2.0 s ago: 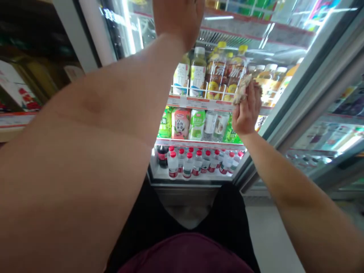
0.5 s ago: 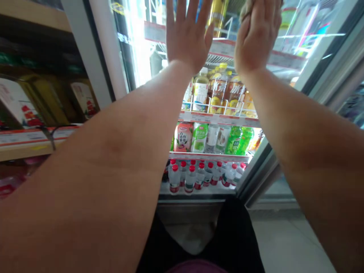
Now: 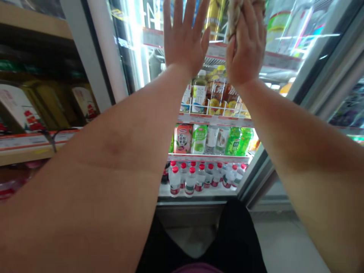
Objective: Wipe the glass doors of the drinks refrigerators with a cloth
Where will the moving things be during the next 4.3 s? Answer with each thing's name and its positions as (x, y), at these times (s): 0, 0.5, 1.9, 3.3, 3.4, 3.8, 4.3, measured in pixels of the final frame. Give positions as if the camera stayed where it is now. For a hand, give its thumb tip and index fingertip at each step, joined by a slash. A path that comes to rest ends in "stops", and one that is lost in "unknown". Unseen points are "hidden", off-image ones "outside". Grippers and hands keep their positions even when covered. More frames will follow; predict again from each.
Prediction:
beige patterned cleaning cloth: (237, 14) (233, 24) hidden hidden hidden (275, 16) (251, 47)
left hand: (210, 33)/outside (217, 28)/outside (206, 33)/outside stops
right hand: (234, 36)/(239, 9) (229, 49)/(227, 28) unknown

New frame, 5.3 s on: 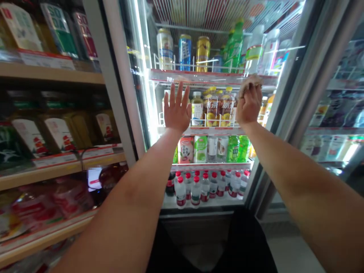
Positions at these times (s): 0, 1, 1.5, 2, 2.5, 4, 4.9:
beige patterned cleaning cloth: (251, 83) (209, 100) (220, 108) (232, 68) (212, 44) (216, 123) (223, 81)
right hand: (242, 96)/(240, 84) (208, 112)/(202, 103) (220, 120)/(214, 114) (225, 84)/(224, 69) (210, 50)/(215, 33) (224, 131)/(216, 122) (220, 97)/(219, 79)

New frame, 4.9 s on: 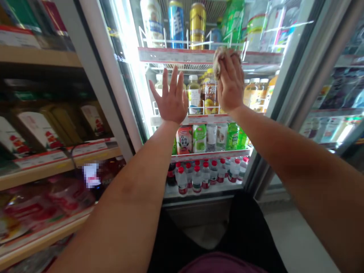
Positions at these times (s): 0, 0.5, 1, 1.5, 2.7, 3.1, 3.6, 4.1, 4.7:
beige patterned cleaning cloth: (223, 58) (197, 126) (200, 151) (191, 124) (198, 97) (228, 91) outside outside (120, 4)
left hand: (187, 96)/(186, 73) (184, 94)/(185, 72) (186, 93)/(185, 72) (188, 92)/(184, 74) (205, 114)/(208, 93) (227, 110)/(236, 97) (203, 19)/outside outside (138, 20)/outside
right hand: (221, 78)/(218, 57) (204, 135)/(194, 126) (210, 155)/(199, 153) (202, 130)/(190, 124) (242, 95)/(247, 76) (241, 97)/(247, 78) stops

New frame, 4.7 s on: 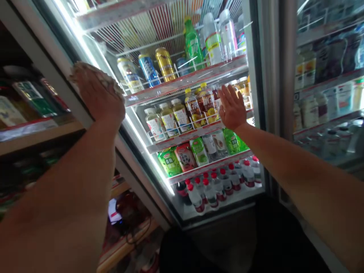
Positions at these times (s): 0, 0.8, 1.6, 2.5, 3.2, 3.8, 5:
beige patterned cleaning cloth: (98, 80) (123, 125) (149, 163) (182, 197) (196, 189) (182, 157) (129, 89)
left hand: (113, 83)/(86, 69) (135, 127)/(117, 117) (159, 166)/(147, 157) (186, 205)/(187, 196) (194, 199)/(204, 194) (181, 167)/(189, 160) (142, 105)/(133, 83)

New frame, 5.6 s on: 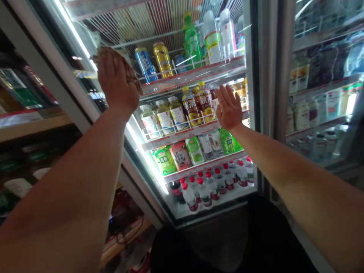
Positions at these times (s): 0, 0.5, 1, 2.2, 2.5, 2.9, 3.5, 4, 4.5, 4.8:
beige patterned cleaning cloth: (118, 67) (129, 66) (156, 88) (198, 171) (201, 181) (204, 187) (205, 161) (187, 118) (161, 74) (152, 48)
left hand: (133, 86)/(116, 56) (146, 84)/(127, 57) (171, 103)/(164, 84) (199, 183)/(207, 170) (200, 193)/(209, 181) (203, 199)/(213, 190) (202, 174)/(211, 166) (190, 132)/(195, 119) (172, 90)/(172, 68) (169, 62)/(159, 38)

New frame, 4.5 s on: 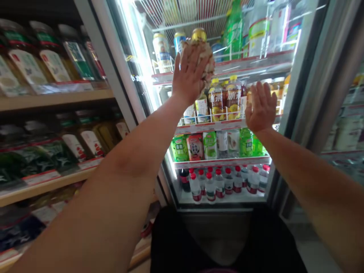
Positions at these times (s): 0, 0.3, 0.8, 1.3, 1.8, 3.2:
beige patterned cleaning cloth: (198, 61) (195, 32) (215, 49) (229, 93) (238, 132) (224, 123)
left hand: (205, 79)/(211, 56) (208, 49)/(204, 22) (223, 61)/(221, 40) (231, 107)/(238, 88) (233, 144)/(243, 132) (222, 135)/(233, 125)

